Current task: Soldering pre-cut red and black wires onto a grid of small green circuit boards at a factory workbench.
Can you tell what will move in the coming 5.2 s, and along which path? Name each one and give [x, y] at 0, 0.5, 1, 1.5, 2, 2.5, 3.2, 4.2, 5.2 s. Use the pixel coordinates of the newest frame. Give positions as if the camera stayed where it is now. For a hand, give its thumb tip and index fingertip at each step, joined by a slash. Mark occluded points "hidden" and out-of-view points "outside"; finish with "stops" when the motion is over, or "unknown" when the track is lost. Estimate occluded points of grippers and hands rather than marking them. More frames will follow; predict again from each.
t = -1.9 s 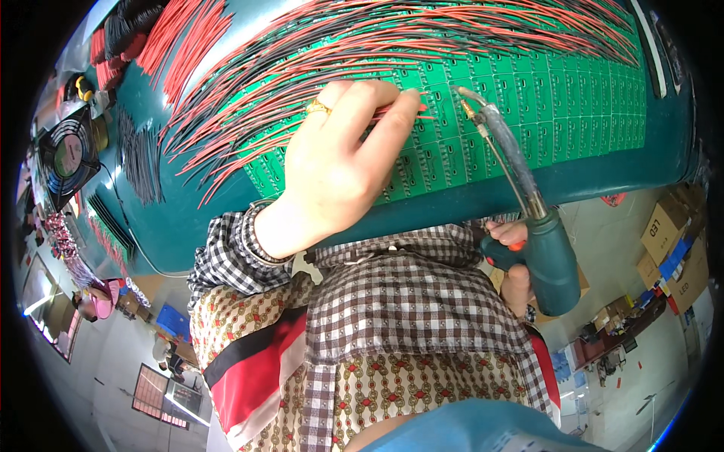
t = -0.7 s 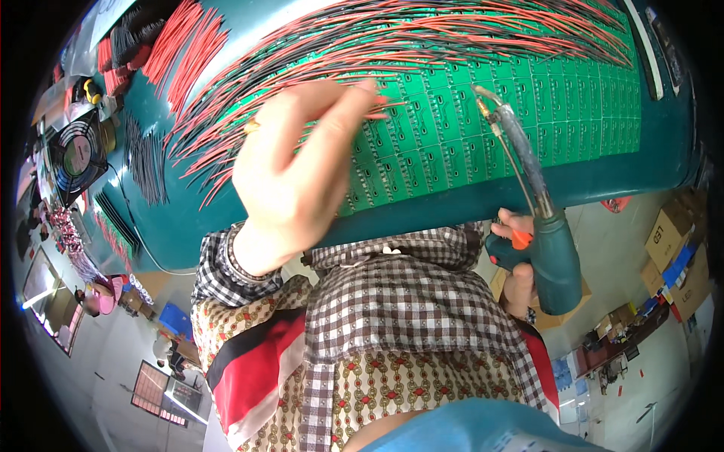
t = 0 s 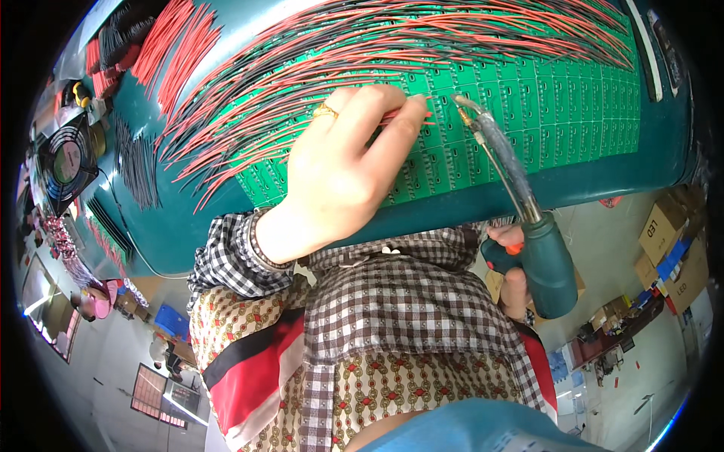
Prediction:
teal soldering gun: [537, 229] [532, 226] [540, 230] [546, 228] [557, 226] [561, 229] [537, 228] [549, 230] [552, 232]
bunch of red wires: [389, 118] [394, 118] [395, 116] [374, 115] [350, 114] [390, 107] [394, 114] [408, 112] [392, 103]
right hand: [495, 277]/[505, 231] [489, 278]/[507, 227] [495, 273]/[505, 228] [514, 280]/[511, 226] [520, 277]/[521, 226] [524, 279]/[521, 217] [498, 278]/[503, 232] [505, 274]/[515, 225] [512, 281]/[518, 215]

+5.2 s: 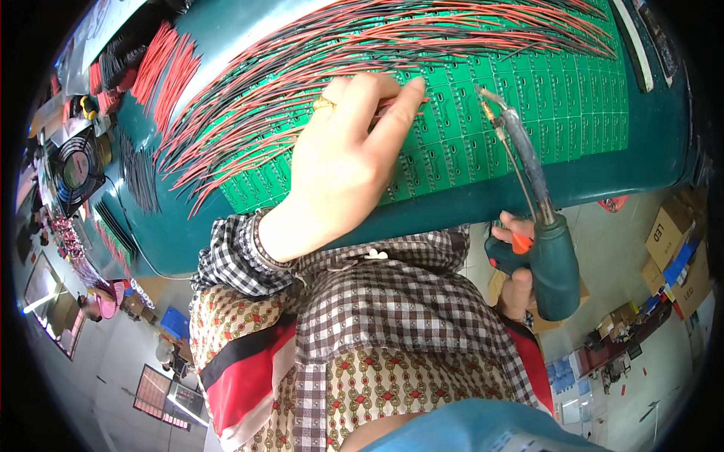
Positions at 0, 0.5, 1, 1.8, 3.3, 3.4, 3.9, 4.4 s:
teal soldering gun: [550, 232] [545, 231] [537, 223] [541, 227] [536, 222] [536, 221] [544, 224] [557, 225]
bunch of red wires: [384, 106] [392, 117] [393, 117] [394, 118] [393, 107] [393, 107] [377, 105] [359, 102]
right hand: [509, 282]/[515, 216] [509, 280]/[511, 228] [497, 273]/[506, 228] [500, 274]/[509, 225] [504, 275]/[505, 226] [502, 272]/[505, 225] [513, 271]/[508, 223] [517, 272]/[521, 216]

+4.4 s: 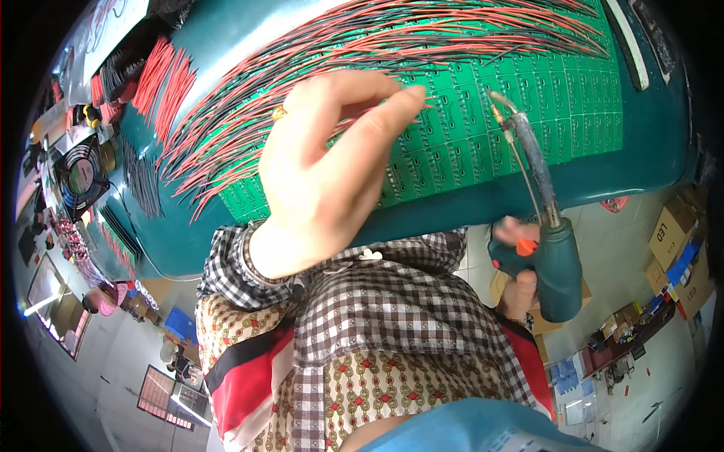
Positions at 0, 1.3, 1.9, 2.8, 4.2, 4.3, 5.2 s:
teal soldering gun: [555, 234] [536, 229] [551, 237] [559, 233] [534, 228] [543, 230] [580, 223]
bunch of red wires: [353, 118] [397, 117] [407, 119] [292, 152] hidden hidden [348, 110]
left hand: [386, 119]/[418, 93] [407, 117]/[436, 96] [415, 124]/[445, 101] [416, 117]/[448, 88] unknown
right hand: [515, 281]/[520, 224] [498, 274]/[507, 229] [525, 288]/[514, 235] [523, 280]/[526, 225] [485, 270]/[507, 223] [498, 272]/[510, 225] [549, 268]/[545, 213]

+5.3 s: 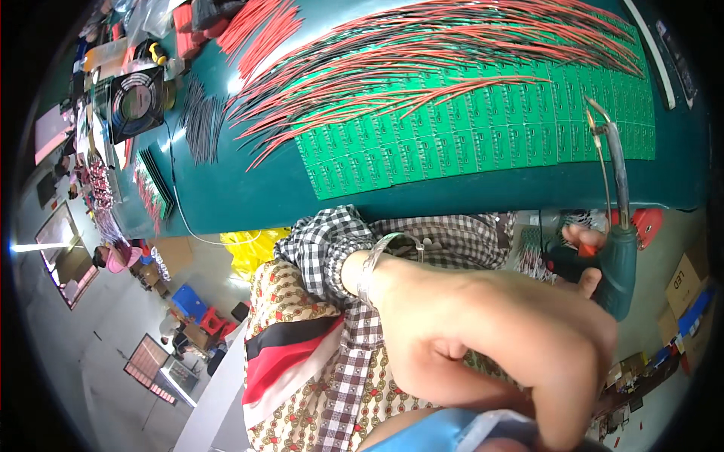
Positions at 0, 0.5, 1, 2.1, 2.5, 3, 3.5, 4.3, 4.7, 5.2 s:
teal soldering gun: [621, 236] [637, 239] [655, 213] [643, 221] [636, 235] [619, 235] [601, 236] [585, 226] [587, 228] [601, 226]
bunch of red wires: hidden hidden hidden [270, 3] outside [478, 92] [488, 94] stops
left hand: [533, 412]/outside [395, 439]/outside [316, 408]/[315, 429] [248, 18]/[262, 4] [319, 20]/[329, 4] [472, 104]/[508, 82] [483, 111]/[509, 86] stops
right hand: [592, 276]/[592, 228] [607, 277]/[623, 216] [631, 242]/[640, 187] [622, 252]/[629, 209] [612, 268]/[613, 220] [593, 271]/[594, 219] [573, 273]/[567, 226] [545, 260]/[558, 228] [547, 263]/[559, 229] [577, 265]/[566, 222]

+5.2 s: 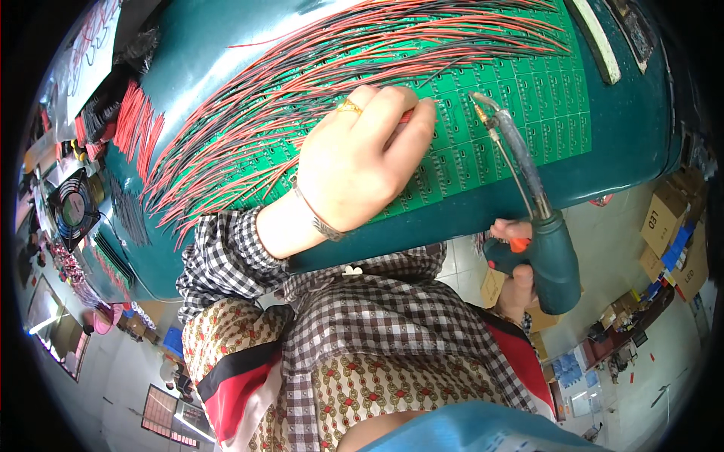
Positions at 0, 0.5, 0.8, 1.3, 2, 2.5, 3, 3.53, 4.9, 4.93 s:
teal soldering gun: [547, 226] [556, 221] [544, 222] [534, 223] [541, 225] [559, 216] [553, 218] [540, 221] [564, 214] [565, 215]
bunch of red wires: [405, 118] [406, 109] [404, 113] [408, 114] [408, 113] [392, 116] [410, 108] [409, 111] [452, 94] [447, 89]
left hand: [400, 135]/[428, 105] [411, 122]/[436, 95] [407, 115]/[435, 96] [408, 131]/[432, 95] [408, 129]/[430, 95] [399, 117]/[439, 93] [413, 124]/[436, 89] [415, 126]/[435, 93] [424, 102]/[456, 73] [424, 99]/[454, 71]
right hand: [522, 276]/[510, 222] [521, 271]/[517, 209] [508, 272]/[512, 219] [496, 269]/[505, 225] [500, 271]/[509, 223] [528, 267]/[520, 209] [517, 268]/[514, 208] [498, 267]/[510, 223] [536, 260]/[520, 218] [539, 258]/[522, 218]

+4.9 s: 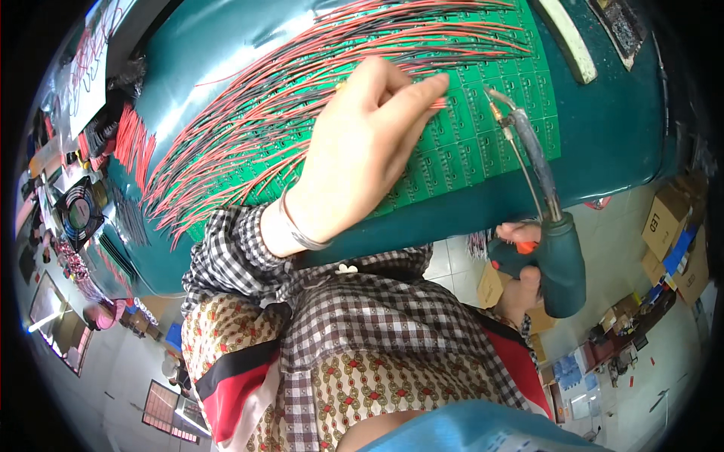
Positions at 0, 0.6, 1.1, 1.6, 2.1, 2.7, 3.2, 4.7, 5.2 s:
teal soldering gun: [558, 228] [559, 230] [543, 232] [536, 227] [541, 229] [560, 237] [549, 237] [539, 230] [549, 232]
bunch of red wires: [437, 104] [407, 120] [403, 109] [402, 107] [398, 113] [391, 120] [415, 113] hidden [420, 111]
left hand: [414, 114]/[444, 85] [414, 136]/[438, 101] [409, 122]/[441, 105] [408, 123]/[440, 103] unknown
right hand: [528, 272]/[516, 229] [522, 281]/[526, 220] [502, 279]/[511, 231] [492, 273]/[508, 228] [494, 273]/[506, 227] [509, 275]/[525, 229] [518, 263]/[512, 231] [489, 272]/[508, 235] [525, 269]/[512, 234]

